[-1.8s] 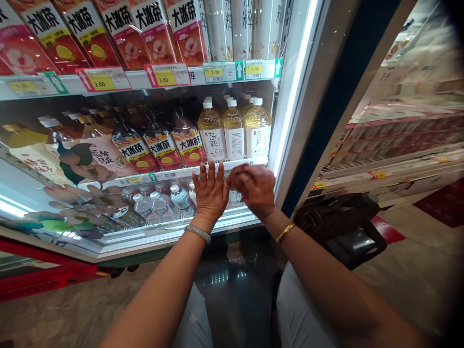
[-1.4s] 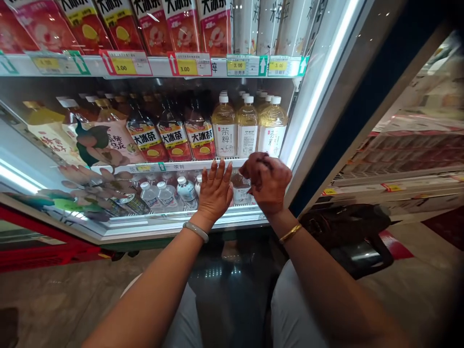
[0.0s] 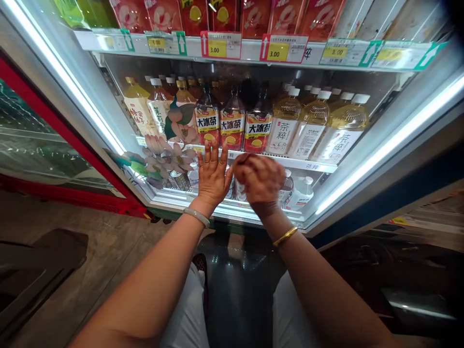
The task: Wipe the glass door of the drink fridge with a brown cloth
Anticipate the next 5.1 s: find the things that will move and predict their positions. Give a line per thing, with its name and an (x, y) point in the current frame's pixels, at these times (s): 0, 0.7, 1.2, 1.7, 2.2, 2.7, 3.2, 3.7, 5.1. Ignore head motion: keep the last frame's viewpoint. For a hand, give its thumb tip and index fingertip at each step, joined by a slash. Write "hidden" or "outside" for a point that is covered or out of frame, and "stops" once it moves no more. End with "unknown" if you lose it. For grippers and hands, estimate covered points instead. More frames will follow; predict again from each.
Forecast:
brown cloth: (248, 167) (241, 158) (257, 163) (265, 173) (250, 146) (235, 136) (247, 135) (223, 69) outside
left hand: (230, 167)/(225, 145) (220, 171)/(220, 146) (252, 194)/(257, 167) (270, 194)/(277, 169) (253, 160)/(256, 136) (239, 149)/(240, 130) (253, 148)/(261, 124) (233, 102)/(227, 64) outside
right hand: (248, 174)/(244, 167) (242, 170)/(237, 162) (252, 179)/(248, 168) (275, 186)/(273, 166) (267, 178)/(273, 153) (270, 155)/(270, 134) (263, 130)/(260, 101) (256, 97)/(244, 54) unknown

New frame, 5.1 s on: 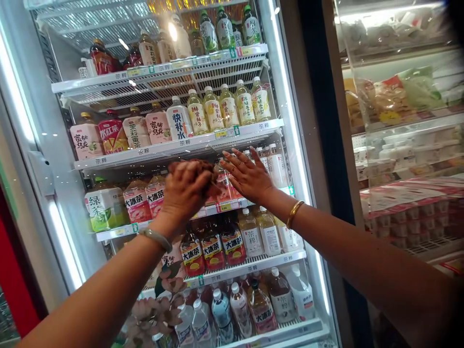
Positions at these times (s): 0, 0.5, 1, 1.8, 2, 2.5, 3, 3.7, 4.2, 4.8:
brown cloth: (202, 179) (225, 162) (240, 170) (258, 159) (258, 160) (273, 178) (279, 182) (264, 138) (262, 152) (250, 128)
left hand: (213, 188)/(212, 177) (239, 170)/(235, 160) (255, 178)/(253, 173) (278, 168)/(271, 158) (275, 169)/(270, 162) (287, 187)/(286, 179) (292, 190)/(292, 183) (289, 154)/(279, 146) (280, 160)/(276, 152) (269, 141)/(264, 129)
right hand: (231, 176)/(220, 161) (248, 163)/(238, 147) (255, 158)/(248, 140) (273, 149)/(268, 131) (277, 152)/(270, 135) (282, 149)/(278, 129) (290, 145)/(285, 126) stops

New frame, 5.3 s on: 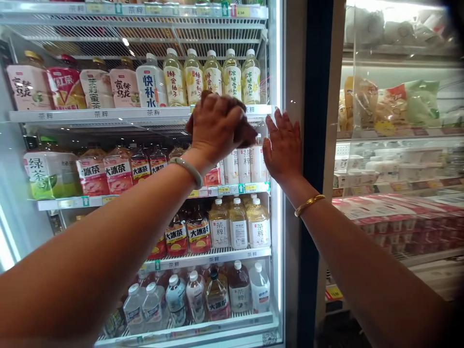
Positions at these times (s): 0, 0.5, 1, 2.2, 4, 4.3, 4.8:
brown cloth: (224, 119) (236, 128) (240, 152) (247, 165) (204, 134) (215, 188) (205, 179)
left hand: (246, 135)/(246, 125) (253, 138)/(255, 130) (252, 158)/(259, 155) (260, 174)/(263, 171) (230, 143)/(221, 131) (226, 191)/(233, 188) (220, 187)/(222, 180)
right hand: (267, 141)/(265, 117) (268, 139)/(264, 119) (271, 140)/(265, 121) (274, 145)/(269, 124) (243, 146)/(243, 127) (238, 157)/(237, 136) (238, 159)/(238, 137)

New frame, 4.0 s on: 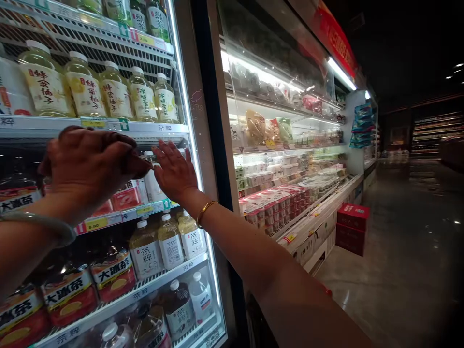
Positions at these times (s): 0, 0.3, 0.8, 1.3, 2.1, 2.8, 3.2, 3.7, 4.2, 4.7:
brown cloth: (105, 159) (127, 213) (111, 207) (106, 204) (112, 228) (65, 246) (70, 247) (91, 253) (121, 241) (142, 235)
left hand: (143, 166)/(131, 153) (143, 214)/(151, 209) (134, 211)/(136, 204) (133, 210)/(129, 200) (132, 230)/(132, 214) (66, 298)/(16, 275) (47, 314)/(16, 273) (74, 300)/(46, 267) (94, 279)/(72, 259) (94, 277)/(72, 260)
right hand: (158, 168)/(157, 150) (155, 178)/(152, 158) (155, 180)/(153, 158) (156, 181)/(153, 159) (131, 215)/(125, 189) (53, 280)/(40, 274) (47, 279)/(42, 262) (80, 273)/(75, 259) (115, 259)/(106, 248) (141, 250)/(132, 238)

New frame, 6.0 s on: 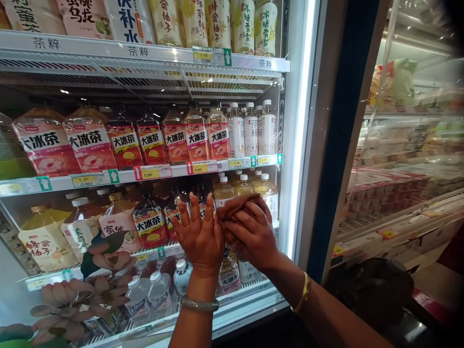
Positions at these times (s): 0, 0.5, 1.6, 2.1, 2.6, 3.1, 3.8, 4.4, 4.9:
brown cloth: (240, 215) (242, 217) (256, 238) (253, 244) (252, 245) (251, 240) (261, 238) (269, 228) (281, 225)
left hand: (216, 219)/(209, 198) (217, 223)/(211, 202) (222, 245)/(222, 224) (223, 244)/(222, 225) (224, 245)/(221, 225) (225, 244)/(222, 223) (225, 245)/(222, 222) (233, 243)/(231, 221) (249, 243)/(249, 221)
right hand: (235, 228)/(228, 223) (235, 233)/(228, 228) (247, 247)/(244, 247) (247, 251)/(244, 251) (243, 255)/(240, 257) (241, 251)/(238, 252) (252, 247)/(249, 248) (259, 240)/(256, 240) (273, 237)/(269, 235)

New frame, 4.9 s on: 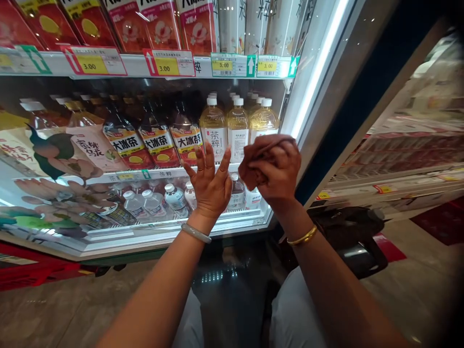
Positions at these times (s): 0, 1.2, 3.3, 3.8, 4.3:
brown cloth: (264, 158) (235, 155) (189, 162) hidden hidden
left hand: (226, 174)/(226, 149) (201, 180)/(195, 155) (159, 183)/(150, 155) (160, 181)/(150, 154) (155, 179)/(144, 152)
right hand: (251, 168)/(248, 167) (224, 169)/(222, 164) (178, 179)/(176, 175) unknown

